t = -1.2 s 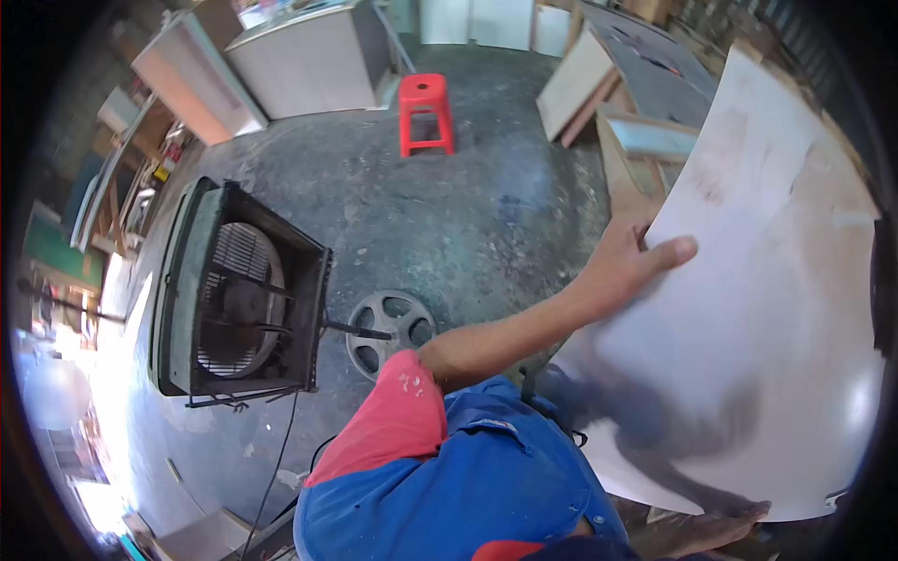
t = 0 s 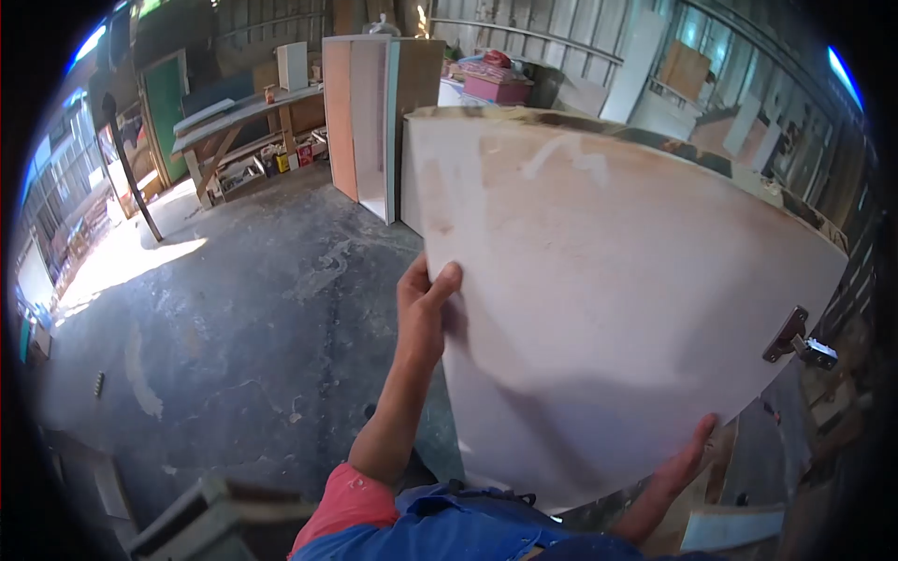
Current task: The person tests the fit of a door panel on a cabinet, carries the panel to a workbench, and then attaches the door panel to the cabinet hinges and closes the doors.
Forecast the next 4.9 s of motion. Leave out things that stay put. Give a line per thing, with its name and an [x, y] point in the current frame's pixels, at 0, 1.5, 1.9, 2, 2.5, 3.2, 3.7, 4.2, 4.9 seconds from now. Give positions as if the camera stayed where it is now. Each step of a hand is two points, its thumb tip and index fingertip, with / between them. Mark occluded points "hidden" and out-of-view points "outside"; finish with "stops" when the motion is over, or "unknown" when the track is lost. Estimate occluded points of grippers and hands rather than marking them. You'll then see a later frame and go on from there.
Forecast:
white and plywood hinged door panel: [603, 302] [325, 157] [362, 174] [397, 176] [402, 165] [297, 134] [284, 144] [317, 206] [290, 178]
left hand: [457, 259]/[460, 249] [237, 104]/[247, 103] [294, 99]/[311, 95] [311, 94]/[329, 90] [340, 97]/[353, 101] [291, 155]/[300, 148] [262, 191]/[278, 165] [291, 295]/[293, 309] [273, 217]/[290, 221]
right hand: [713, 414]/[704, 398] [380, 188]/[377, 217] [403, 206]/[403, 235] [380, 230]/[398, 251] [167, 167]/[157, 141] [275, 123]/[310, 118] [271, 129]/[299, 120] [265, 143]/[270, 123] [124, 263]/[131, 261]

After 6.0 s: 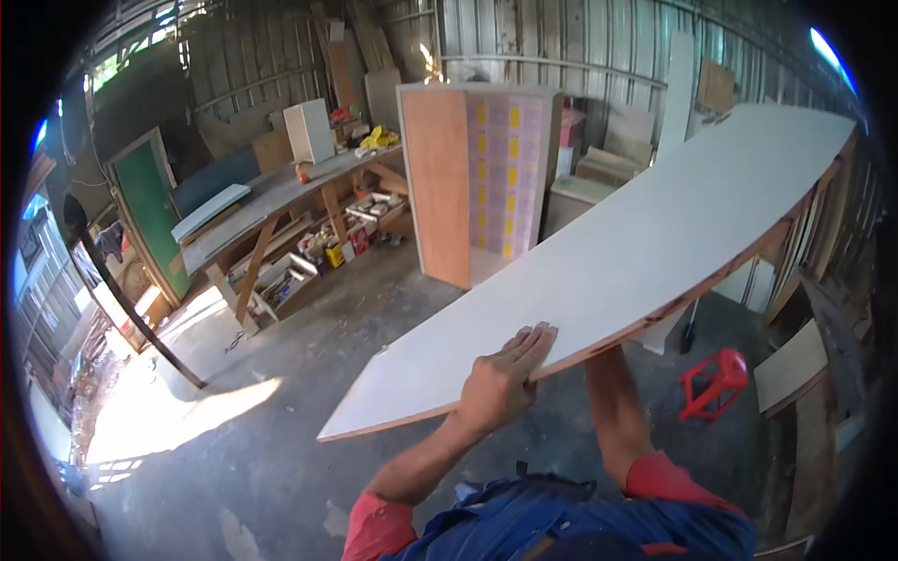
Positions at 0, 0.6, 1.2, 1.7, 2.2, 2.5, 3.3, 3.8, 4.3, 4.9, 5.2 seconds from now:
white and plywood hinged door panel: [589, 280] [562, 279] [561, 251] [581, 212] [566, 178] [568, 193] [551, 185] [569, 172] [577, 181] [580, 200] [531, 121]
left hand: [526, 367]/[551, 323] [490, 358]/[492, 335] [529, 310]/[541, 286] [502, 214]/[501, 191] [536, 158]/[541, 167] [543, 154]/[545, 165] [533, 167]/[532, 173] [535, 179]/[530, 183] [539, 188]/[535, 192] [539, 189]/[540, 192] [535, 157]/[537, 156]
right hand: [617, 288]/[603, 276] [605, 217]/[618, 220] [609, 212]/[641, 194] [622, 172]/[638, 168] [616, 188]/[643, 198] [632, 175]/[658, 193] [547, 212]/[555, 224] [535, 194]/[547, 207] [535, 201]/[546, 213] [525, 113]/[535, 104] [537, 112]/[546, 101]

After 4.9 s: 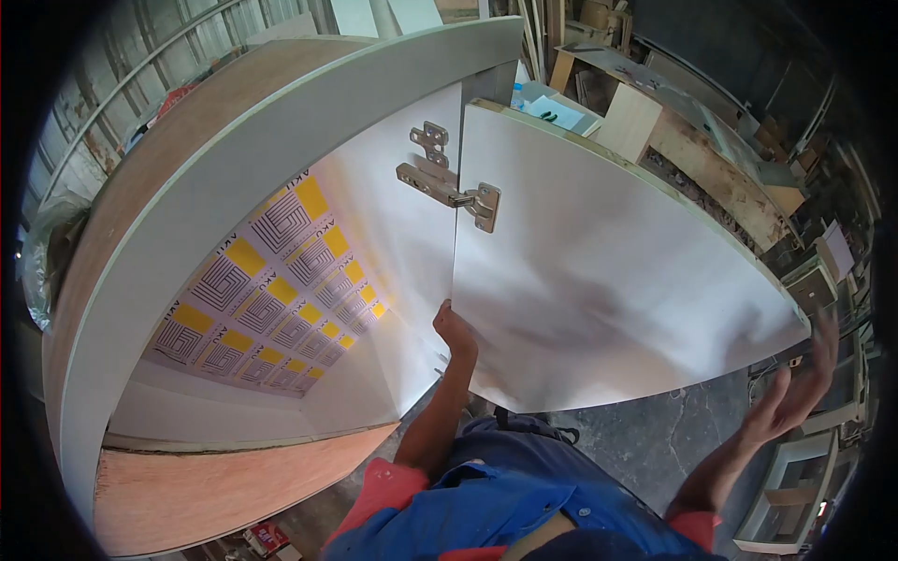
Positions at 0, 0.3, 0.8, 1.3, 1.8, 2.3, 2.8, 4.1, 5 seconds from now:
white and plywood hinged door panel: [610, 273] [573, 269] [558, 264] [561, 249] [555, 237] [550, 218] [540, 203] [515, 334] [506, 362]
left hand: [445, 297]/[460, 302] [427, 274]/[415, 260] [471, 189]/[392, 142] [472, 173]/[401, 126] [472, 166]/[392, 127] [470, 167]/[401, 127] [460, 154]/[396, 107] [411, 262]/[374, 249] [442, 357]/[443, 354]
right hand: [782, 361]/[816, 321] [665, 246]/[677, 166] [660, 205]/[665, 137] [660, 188]/[660, 122] [659, 190]/[665, 130] [660, 179]/[660, 120] [649, 172]/[653, 108] [601, 396]/[605, 389] [564, 392]/[571, 383]

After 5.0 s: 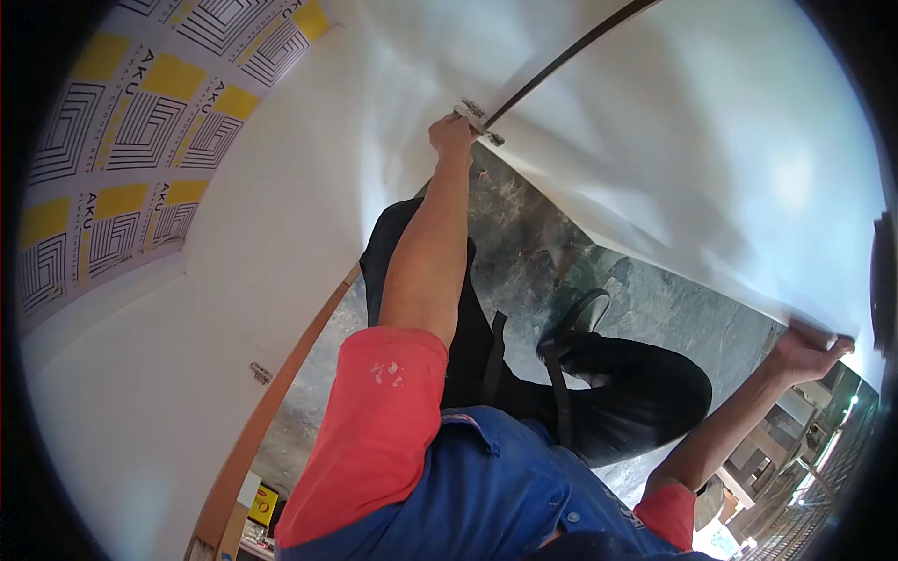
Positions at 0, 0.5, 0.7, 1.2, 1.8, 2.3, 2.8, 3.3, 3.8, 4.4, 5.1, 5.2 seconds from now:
white and plywood hinged door panel: [716, 168] [691, 170] [680, 172] [681, 194] [690, 188] [854, 152] hidden hidden hidden [73, 175] stops
left hand: [467, 114]/[468, 109] [471, 107]/[464, 102] [472, 109]/[463, 106] [471, 109]/[462, 106] [465, 106]/[461, 103] [475, 202]/[463, 183] outside/[502, 530] unknown
right hand: [851, 340]/[848, 310] [850, 338]/[847, 301] [845, 352]/[841, 315] [837, 374]/[839, 345] [836, 372]/[832, 338] [792, 317]/[790, 310] unknown

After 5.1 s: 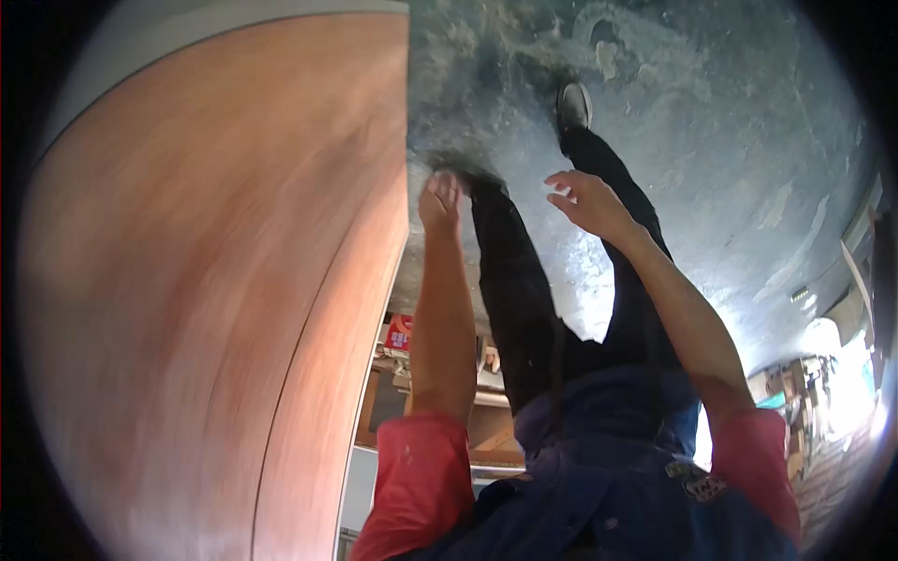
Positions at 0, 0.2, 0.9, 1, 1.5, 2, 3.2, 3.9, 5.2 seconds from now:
white and plywood hinged door panel: [323, 393] [323, 393] [323, 393] [323, 393] [323, 393] [323, 393] outside outside hidden
left hand: [424, 175]/[431, 166] [410, 132]/[414, 123] [400, 126]/[397, 119] [401, 125]/[397, 120] [458, 190]/[457, 193] [332, 484]/[309, 481] unknown
right hand: [554, 197]/[553, 182] [528, 170]/[530, 160] [489, 163]/[491, 153] [489, 165]/[491, 156] [509, 177]/[510, 166] [611, 225]/[605, 211] [713, 197]/[707, 182] [637, 215]/[641, 193] unknown

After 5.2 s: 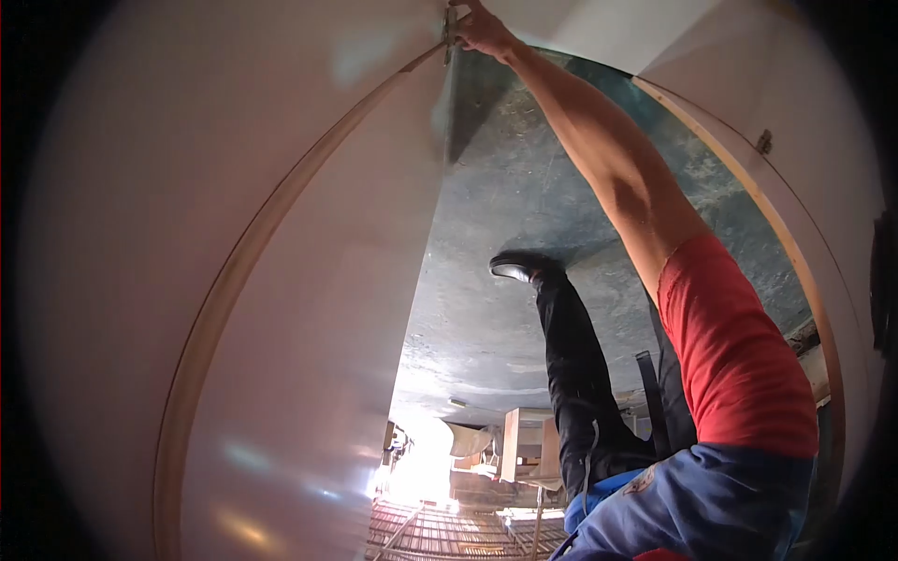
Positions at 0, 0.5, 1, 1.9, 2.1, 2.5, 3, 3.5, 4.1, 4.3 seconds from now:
white and plywood hinged door panel: hidden [334, 309] [296, 351] [224, 439] [198, 537] hidden hidden hidden hidden hidden

